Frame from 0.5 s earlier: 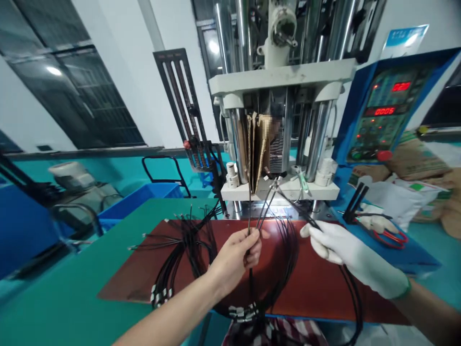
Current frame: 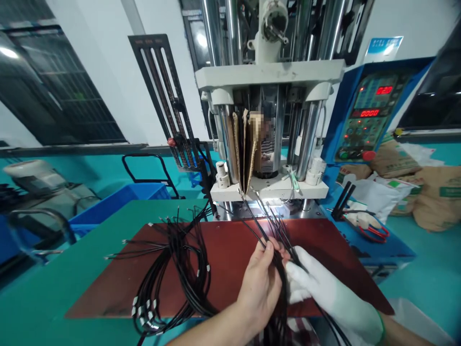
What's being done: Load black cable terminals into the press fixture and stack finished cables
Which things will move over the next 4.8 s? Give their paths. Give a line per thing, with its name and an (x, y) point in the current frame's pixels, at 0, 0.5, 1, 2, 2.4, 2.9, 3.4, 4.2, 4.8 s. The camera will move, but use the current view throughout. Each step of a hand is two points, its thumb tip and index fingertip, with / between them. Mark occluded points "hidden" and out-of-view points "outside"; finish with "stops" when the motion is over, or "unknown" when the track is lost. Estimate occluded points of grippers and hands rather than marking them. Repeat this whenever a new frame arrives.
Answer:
black cable bundle with metal terminals: (285, 284) (308, 300) (288, 288) (296, 271) (289, 274) (287, 288) (283, 282) (284, 272) (281, 286)
long metal fixture bar: hidden (259, 217) (259, 217) (250, 224) (242, 242) (248, 238) stops
left hand: (276, 244)/(275, 248) (229, 214)/(229, 214) (241, 217)/(244, 216) (239, 233)/(237, 233) (247, 231)/(246, 246) (253, 231)/(252, 241) (252, 230)/(248, 243) (252, 233)/(251, 245) (252, 234)/(253, 246)
right hand: (284, 266)/(280, 258) (304, 299)/(304, 309) (275, 272)/(270, 270) (261, 241)/(255, 243) (253, 239)/(251, 250) (248, 252)/(252, 263) (249, 255)/(250, 264) (255, 248)/(258, 266) (250, 254)/(254, 261)

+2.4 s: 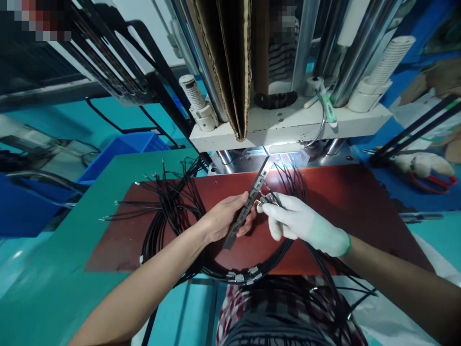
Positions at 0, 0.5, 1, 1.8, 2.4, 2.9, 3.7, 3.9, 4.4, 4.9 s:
black cable bundle with metal terminals: (317, 258) (310, 266) (305, 260) (310, 255) (302, 265) (304, 268) (304, 264) (303, 264) stops
long metal fixture bar: (246, 209) (254, 200) (255, 198) (255, 201) (256, 203) (257, 205) (253, 200) (255, 200) (256, 204) (258, 205)
left hand: (252, 193)/(252, 210) (260, 191)/(260, 201) (259, 190)/(254, 204) (259, 196)/(259, 208) (259, 197)/(262, 209) (262, 198)/(263, 210) (256, 196)/(254, 209) (256, 197)/(256, 211) stops
right hand: (261, 207)/(259, 218) (255, 218)/(260, 229) (256, 223)/(258, 230) (265, 218)/(270, 238) (258, 220)/(264, 229) (260, 223)/(263, 230) (261, 212)/(261, 220) (261, 214)/(263, 223) (260, 216)/(268, 226) (261, 213)/(265, 227)

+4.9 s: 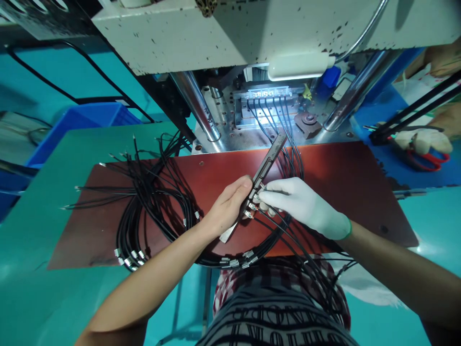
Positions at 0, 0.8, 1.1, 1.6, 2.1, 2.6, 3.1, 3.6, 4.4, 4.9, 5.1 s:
long metal fixture bar: (254, 186) (254, 185) (256, 185) (257, 190) (256, 187) (257, 188) (257, 189) (260, 189) stops
left hand: (255, 180)/(253, 197) (255, 180)/(255, 195) (256, 185)/(252, 199) (259, 187)/(254, 200) (256, 185)/(257, 196) (257, 186)/(260, 197) (259, 184)/(258, 197) (261, 190)/(253, 202) (263, 188)/(256, 202) (264, 190)/(259, 204) (265, 194)/(258, 204)
right hand: (259, 196)/(263, 211) (267, 188)/(272, 206) (265, 188)/(266, 204) (292, 174)/(278, 182) (293, 203)/(284, 209) (293, 201)/(286, 201) (285, 183)/(279, 191) (273, 186)/(276, 192) (286, 194)/(284, 191) (284, 183)/(285, 192) (283, 182)/(286, 193)

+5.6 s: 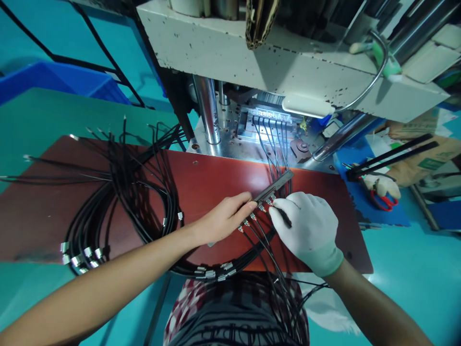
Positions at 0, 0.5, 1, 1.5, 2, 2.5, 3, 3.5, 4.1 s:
black cable bundle with metal terminals: (279, 271) (277, 267) (277, 274) (278, 285) (278, 292) (277, 276) (279, 262) (277, 261) (310, 249)
black cable bundle with white labels: (228, 269) (228, 269) (228, 269) (228, 269) (228, 269) (228, 269) (228, 269) (228, 269) (253, 249)
long metal fixture bar: (252, 205) (250, 204) (246, 204) (246, 203) (247, 204) (246, 203) (248, 204) (253, 206) (328, 194)
left hand: (258, 203)/(247, 214) (258, 202)/(246, 213) (256, 198)/(245, 211) (257, 198)/(246, 210) (257, 198)/(248, 212) (255, 198)/(246, 210) (255, 198)/(249, 211) (258, 199)/(249, 212) (275, 147)/(281, 157)
right hand: (275, 208)/(277, 205) (274, 208)/(276, 207) (259, 225)/(262, 219) (253, 220)/(258, 227) (245, 226)/(252, 234) (257, 215)/(261, 215) (278, 201)/(280, 197) (288, 188)/(283, 184) (353, 208)/(347, 205)

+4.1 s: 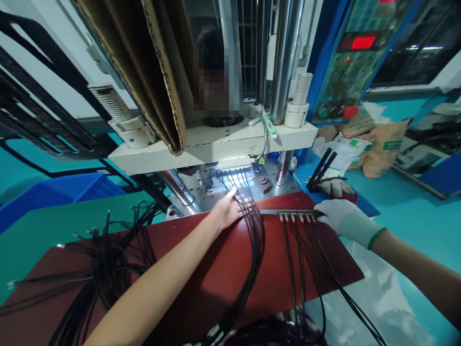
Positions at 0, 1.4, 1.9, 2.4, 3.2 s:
black cable bundle with metal terminals: (306, 274) (272, 241) stops
black cable bundle with white labels: (241, 298) (247, 241) (256, 276) (167, 299) (186, 291)
long metal fixture bar: (291, 212) (249, 212) stops
long metal fixture bar: (233, 169) hidden hidden hidden (222, 206)
left hand: (236, 190)/(243, 196) (234, 189)/(235, 194) (245, 231)/(248, 247) (67, 266)/(100, 272) (207, 209)/(214, 205)

